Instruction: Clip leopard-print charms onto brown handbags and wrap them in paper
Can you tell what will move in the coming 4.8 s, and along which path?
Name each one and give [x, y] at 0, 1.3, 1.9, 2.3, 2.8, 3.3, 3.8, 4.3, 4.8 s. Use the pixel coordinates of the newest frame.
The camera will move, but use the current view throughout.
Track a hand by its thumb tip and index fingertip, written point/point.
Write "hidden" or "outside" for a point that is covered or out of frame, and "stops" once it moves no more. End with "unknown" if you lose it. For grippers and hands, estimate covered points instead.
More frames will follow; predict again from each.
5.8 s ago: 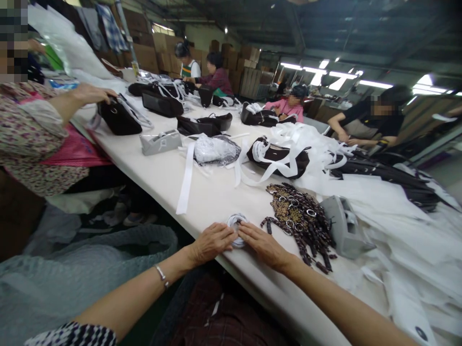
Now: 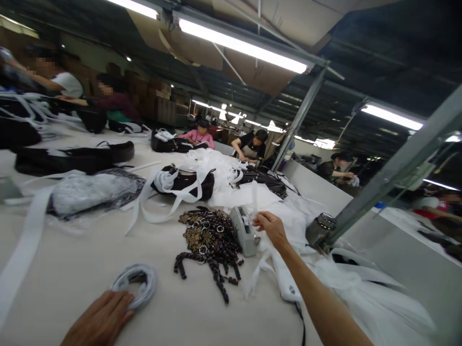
coiled white-wrapped strap: [134, 285] [104, 312] [118, 297] [116, 299] [117, 303] [117, 301] [114, 301] [115, 296] [107, 304]
strip of clear tape: [255, 199] outside hidden hidden hidden hidden hidden hidden hidden
left hand: [129, 310]/[133, 301] [95, 318]/[107, 314] [120, 315]/[124, 311] [113, 317]/[119, 306] [108, 302]/[112, 302] [111, 304]/[113, 307] [111, 309]/[116, 310] [117, 312]/[122, 310] [110, 316]/[122, 315]
right hand: [258, 213]/[255, 216] [114, 323]/[117, 324] [123, 337]/[127, 345] [124, 302]/[142, 300] [120, 300]/[125, 305] [120, 308]/[122, 308] [117, 305]/[121, 308] [121, 297]/[119, 296] [118, 297]/[112, 304]

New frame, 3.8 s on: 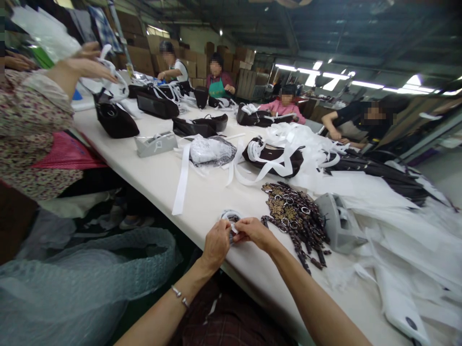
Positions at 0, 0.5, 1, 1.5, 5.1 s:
left hand: [228, 227]/[230, 230] [231, 231]/[233, 232] [229, 231]/[234, 234] [236, 234]/[236, 236] [223, 214]/[232, 223]
right hand: [233, 227]/[235, 230] [234, 224]/[232, 222] [233, 223]/[231, 225] [236, 209]/[236, 211] [360, 101]/[403, 108]

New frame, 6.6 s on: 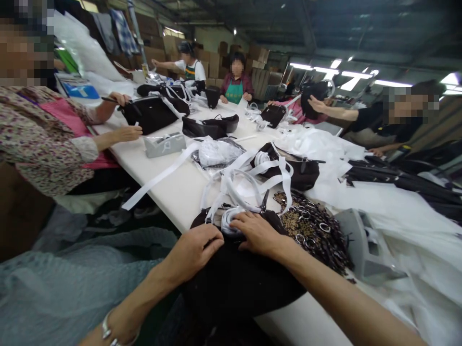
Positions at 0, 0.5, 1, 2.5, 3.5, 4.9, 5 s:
dark brown handbag with white-wrapped handles: [238, 271] [240, 259] [245, 256] [242, 259] [243, 261] [245, 282] [245, 282]
leopard-print charm with metal ring: hidden hidden hidden hidden [328, 268] [308, 313] [304, 312]
left hand: [222, 241]/[223, 244] [220, 232]/[220, 225] [233, 214]/[233, 213] [249, 233]/[249, 218] [248, 247]/[254, 227] [296, 293]/[296, 282] [295, 298]/[294, 283]
right hand: [240, 246]/[231, 227] [242, 224]/[237, 217] [241, 202]/[232, 196] [253, 206]/[247, 204] [327, 251]/[324, 251] [311, 289]/[298, 276] [306, 288]/[294, 277]

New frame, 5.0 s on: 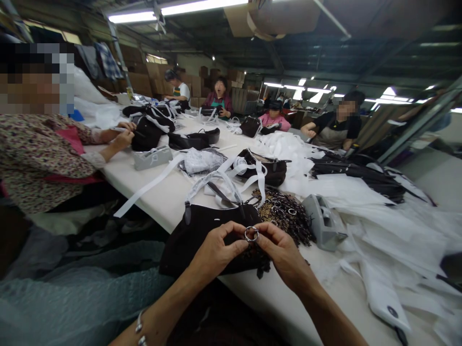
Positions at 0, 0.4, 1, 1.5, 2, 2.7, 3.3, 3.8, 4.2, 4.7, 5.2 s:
dark brown handbag with white-wrapped handles: [206, 238] [206, 238] [206, 238] [206, 238] [206, 238] [206, 238] [206, 238] [206, 238] [219, 229] [222, 238] [222, 237]
leopard-print charm with metal ring: [255, 251] [250, 261] [241, 256] [229, 257] [232, 259] [231, 259] [239, 267] [242, 253] [249, 231] [252, 226] [251, 219]
left hand: [248, 242]/[250, 236] [232, 232]/[238, 223] [232, 236]/[230, 241] [226, 240]/[219, 248] [231, 247]/[232, 247] [228, 241]/[224, 247] [231, 243]/[228, 246] [236, 229]/[229, 232] [238, 208]/[238, 210] [249, 203]/[242, 204] [245, 197]/[240, 200]
right hand: [255, 234]/[251, 234] [246, 244]/[243, 248] [238, 242]/[234, 242] [235, 258]/[227, 248] [239, 240]/[236, 242] [224, 253]/[231, 253] [230, 250]/[231, 251] [239, 231]/[234, 236] [243, 211]/[244, 220] [244, 207]/[246, 214] [248, 200]/[248, 207]

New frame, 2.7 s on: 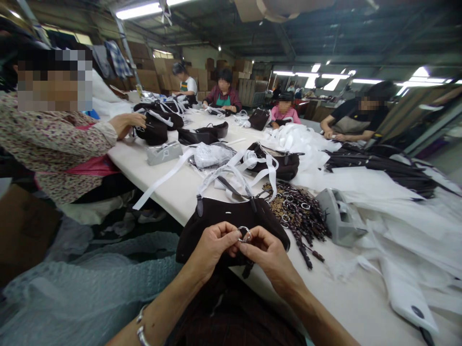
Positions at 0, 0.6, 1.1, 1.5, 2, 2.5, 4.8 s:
leopard-print charm with metal ring: [246, 250] [255, 258] [257, 245] [263, 224] [265, 220] [264, 212] hidden
left hand: [242, 233]/[239, 239] [245, 235]/[242, 238] [250, 221]/[243, 225] [250, 201]/[250, 203] [260, 197]/[253, 198] [257, 190]/[251, 193] unknown
right hand: [239, 244]/[245, 245] [245, 242]/[245, 243] [253, 224]/[248, 228] [256, 205]/[257, 213] [255, 201]/[257, 207] [260, 194]/[260, 200] [364, 257]/[349, 248]

